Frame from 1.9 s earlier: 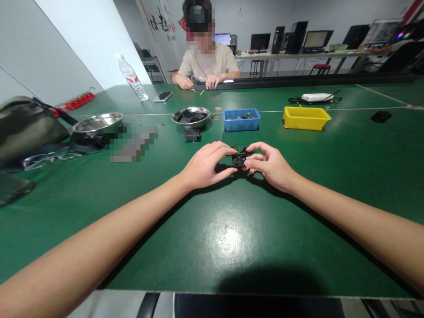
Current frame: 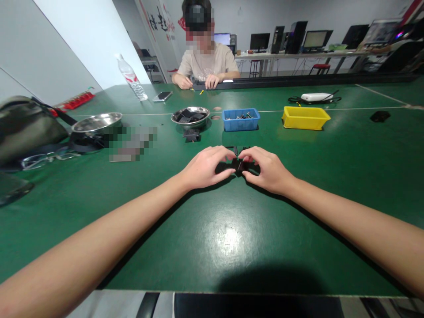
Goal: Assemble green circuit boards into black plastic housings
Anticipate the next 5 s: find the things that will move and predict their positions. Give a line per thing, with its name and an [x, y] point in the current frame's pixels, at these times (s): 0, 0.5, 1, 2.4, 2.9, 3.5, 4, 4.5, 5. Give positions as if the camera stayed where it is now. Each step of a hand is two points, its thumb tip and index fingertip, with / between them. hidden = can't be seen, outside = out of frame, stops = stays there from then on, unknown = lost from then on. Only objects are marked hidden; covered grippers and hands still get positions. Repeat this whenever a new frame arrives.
black rectangular plastic frame: [231, 150] [231, 150] [231, 150] [231, 150] [231, 150] [230, 151] [225, 142] [227, 148] [230, 154]
small black cover plate with prongs: hidden [246, 151] [245, 152] [257, 148] [250, 143] stops
left hand: [235, 171]/[234, 160] [238, 182]/[236, 164] [237, 177]/[236, 161] [234, 174]/[233, 160] [234, 180]/[231, 156] [225, 155]/[222, 152] [224, 147]/[222, 141] [234, 166]/[231, 153] [233, 169]/[234, 159]
right hand: [245, 171]/[239, 162] [244, 172]/[239, 172] [251, 161]/[245, 159] [256, 155]/[252, 143] [248, 163]/[242, 151] [251, 156]/[245, 148] [243, 154]/[239, 139] [242, 171]/[237, 151] [242, 169]/[239, 158]

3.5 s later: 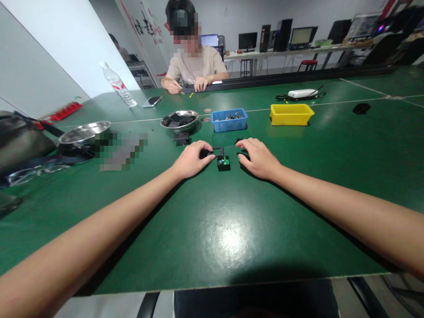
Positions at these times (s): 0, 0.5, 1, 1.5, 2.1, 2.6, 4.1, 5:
black rectangular plastic frame: [218, 152] [212, 143] [213, 150] [217, 155] stops
left hand: [215, 156]/[212, 153] [213, 149]/[212, 143] [223, 166]/[220, 154] [222, 169]/[224, 160] [223, 172]/[223, 159] [222, 172]/[223, 159] [219, 173]/[224, 157] [221, 173]/[222, 162]
right hand: [240, 155]/[234, 148] [232, 154]/[227, 140] [231, 171]/[225, 151] [232, 169]/[228, 159] [233, 170]/[231, 161] [233, 173]/[228, 159] stops

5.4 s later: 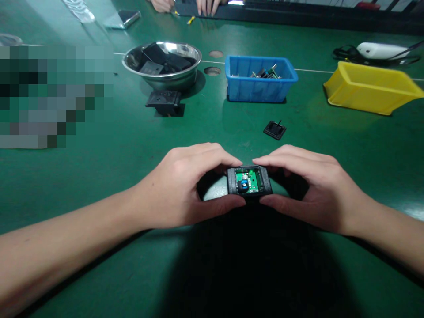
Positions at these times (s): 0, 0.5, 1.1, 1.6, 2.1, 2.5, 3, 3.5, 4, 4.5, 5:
black housing with green circuit board: [249, 182] [250, 181] [250, 180] [240, 179] [232, 177] [229, 174] [226, 177] [226, 182] [225, 180] stops
black rectangular plastic frame: [250, 181] [250, 180] [256, 174] [286, 134] [285, 135] [284, 135] [283, 137] [282, 138] stops
left hand: [240, 198]/[244, 172] [240, 200]/[247, 169] [232, 194]/[246, 157] [227, 191]/[249, 168] [236, 189]/[249, 175] [229, 188]/[244, 161] [233, 188]/[239, 159] [237, 195]/[238, 152] [231, 189]/[238, 163] [231, 188]/[229, 175] [230, 188]/[229, 175]
right hand: [262, 199]/[251, 171] [261, 199]/[251, 171] [266, 194]/[258, 162] [306, 139]/[277, 125] [305, 139]/[275, 126] [304, 139]/[276, 127] [304, 141]/[274, 130] [301, 144]/[275, 130] [301, 143]/[288, 134] stops

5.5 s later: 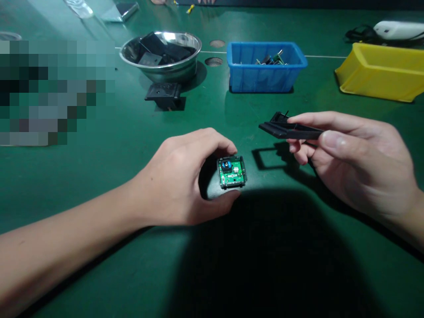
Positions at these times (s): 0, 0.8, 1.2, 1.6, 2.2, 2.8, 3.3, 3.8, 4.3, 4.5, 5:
black housing with green circuit board: [232, 172] [230, 173] [232, 172] [232, 172] [244, 161] [253, 169] [254, 168] [255, 170] [255, 169] [253, 170] [253, 172]
black rectangular plastic frame: [291, 131] [290, 132] [290, 132] [289, 135] [274, 151] [255, 169] [256, 166] [255, 168] stops
left hand: [233, 185]/[235, 162] [218, 187]/[222, 164] [225, 185]/[218, 169] [227, 186]/[210, 169] [244, 180]/[228, 159] [245, 180]/[243, 158] [250, 188]/[246, 157] [246, 189]/[247, 161] [244, 190]/[247, 161] [244, 190]/[249, 162] [247, 189]/[253, 157]
right hand: [309, 135]/[296, 125] [309, 137]/[295, 125] [310, 136]/[295, 126] [307, 140]/[294, 127] [282, 167]/[278, 137] [267, 185]/[258, 155] [268, 179]/[257, 147] [270, 181]/[257, 151] [269, 181]/[257, 152] [269, 181]/[256, 151] [268, 184]/[255, 155]

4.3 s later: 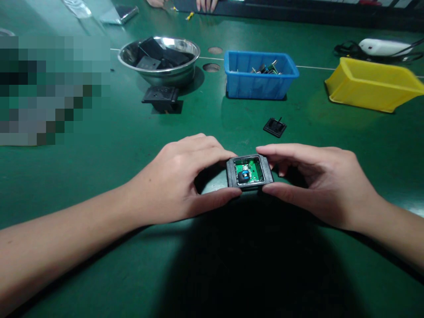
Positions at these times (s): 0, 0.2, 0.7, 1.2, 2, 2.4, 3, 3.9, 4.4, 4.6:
left hand: [238, 193]/[242, 165] [238, 193]/[243, 166] [241, 192]/[248, 161] [245, 192]/[251, 169] [241, 185]/[242, 176] [240, 184]/[236, 178] [243, 187]/[232, 169] [238, 175]/[236, 168] [241, 184]/[240, 169] [241, 194]/[241, 168]
right hand: [263, 184]/[251, 156] [263, 184]/[251, 155] [262, 187]/[250, 159] [259, 194]/[248, 165] [257, 193]/[249, 167] [258, 195]/[249, 166] [256, 196]/[249, 164] [257, 199]/[250, 168] stops

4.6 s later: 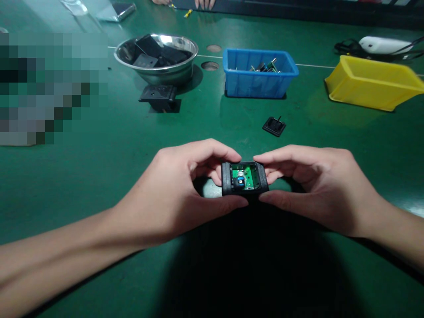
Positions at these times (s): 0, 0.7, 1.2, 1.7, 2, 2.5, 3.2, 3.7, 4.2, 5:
black housing with green circuit board: [244, 178] [243, 179] [244, 179] [248, 173] [248, 173] [245, 165] [247, 160] [247, 158] [245, 162] [243, 159]
black rectangular plastic frame: [244, 178] [244, 178] [245, 178] [248, 173] [249, 172] [246, 163] [250, 159] [248, 157] [245, 159] [243, 157]
small black cover plate with prongs: [274, 126] [274, 126] [274, 126] [274, 126] [274, 126] [274, 126] [275, 131] [275, 139] [279, 177] [258, 193]
left hand: [239, 194]/[240, 168] [237, 195]/[239, 168] [244, 194]/[239, 169] [238, 189]/[237, 162] [237, 187]/[238, 163] [234, 177]/[238, 146] [233, 188]/[249, 168] [231, 185]/[250, 166] [236, 193]/[251, 153] [239, 202]/[253, 206]
right hand: [257, 200]/[249, 169] [258, 197]/[249, 168] [258, 196]/[249, 169] [262, 189]/[253, 157] [260, 186]/[252, 164] [262, 177]/[251, 151] [278, 143]/[269, 134] [276, 149]/[277, 149] [282, 178]/[289, 185] [271, 209]/[265, 198]

